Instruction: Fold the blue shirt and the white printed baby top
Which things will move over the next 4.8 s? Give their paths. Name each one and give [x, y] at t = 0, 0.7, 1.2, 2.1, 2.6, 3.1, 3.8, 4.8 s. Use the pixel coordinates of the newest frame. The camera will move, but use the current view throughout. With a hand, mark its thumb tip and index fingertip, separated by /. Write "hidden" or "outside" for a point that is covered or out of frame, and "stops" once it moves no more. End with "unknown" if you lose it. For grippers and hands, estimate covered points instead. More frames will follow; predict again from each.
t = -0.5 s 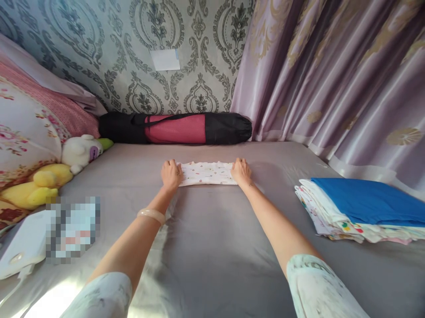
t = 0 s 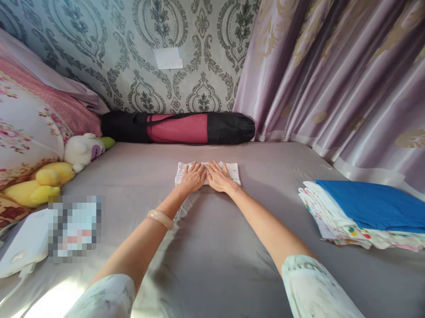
left hand: [205, 173]/[205, 166] [197, 173]/[192, 164] [190, 174]/[185, 166] [197, 173]/[193, 165] [205, 176]/[204, 168] [193, 176]/[191, 169] [185, 177]/[186, 170] [173, 170]/[177, 166]
right hand: [208, 174]/[206, 165] [215, 172]/[217, 164] [226, 173]/[229, 165] [221, 172]/[224, 164] [211, 174]/[210, 167] [203, 170]/[203, 162] [198, 173]/[201, 166] [177, 172]/[180, 164]

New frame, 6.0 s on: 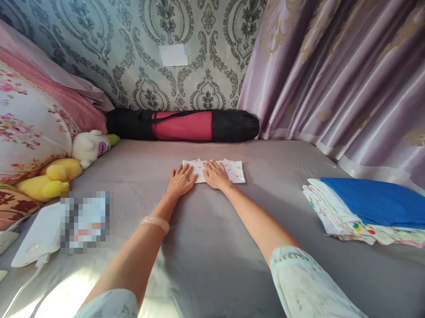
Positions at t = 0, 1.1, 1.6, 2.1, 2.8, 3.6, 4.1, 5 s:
white printed baby top: [212, 171] [212, 171] [213, 172] [213, 172] [217, 162] [217, 198] stops
left hand: [196, 175]/[194, 167] [198, 173]/[197, 165] [195, 165]/[199, 163] [193, 165]/[192, 163] [191, 156]/[192, 153] [183, 205]/[195, 200] [205, 192]/[206, 188] [208, 188]/[211, 179]
right hand: [204, 171]/[204, 164] [226, 168]/[226, 161] [228, 167]/[224, 163] [233, 165]/[231, 162] [243, 157]/[239, 152] [253, 201]/[240, 199] [231, 190]/[226, 182] [217, 189]/[213, 179]

